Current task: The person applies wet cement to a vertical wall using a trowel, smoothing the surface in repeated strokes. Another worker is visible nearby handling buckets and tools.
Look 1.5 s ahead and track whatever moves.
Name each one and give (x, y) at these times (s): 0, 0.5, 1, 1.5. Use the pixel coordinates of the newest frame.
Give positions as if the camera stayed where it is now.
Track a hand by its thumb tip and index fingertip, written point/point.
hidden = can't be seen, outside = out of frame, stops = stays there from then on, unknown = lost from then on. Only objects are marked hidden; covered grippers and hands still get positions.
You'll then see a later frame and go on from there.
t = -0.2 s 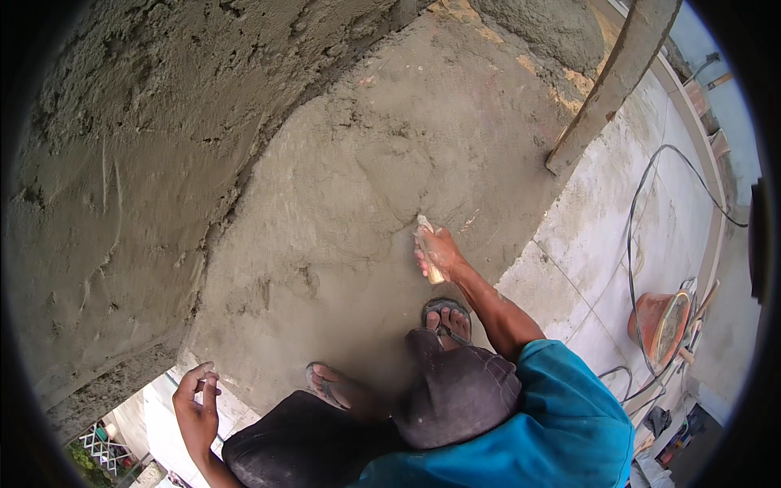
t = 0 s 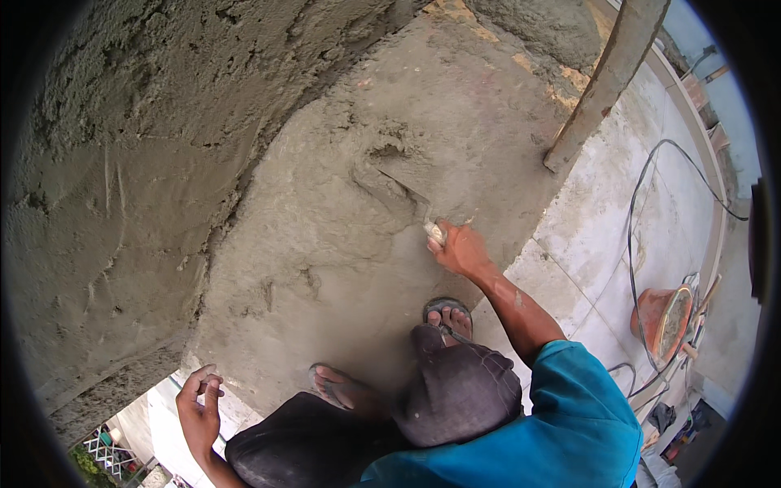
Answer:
wooden-handled trowel: (422, 210) (499, 223) (409, 210) (462, 110)
right hand: (430, 235)/(438, 231) (485, 246)/(482, 256) (406, 212)/(402, 228) (450, 107)/(440, 109)

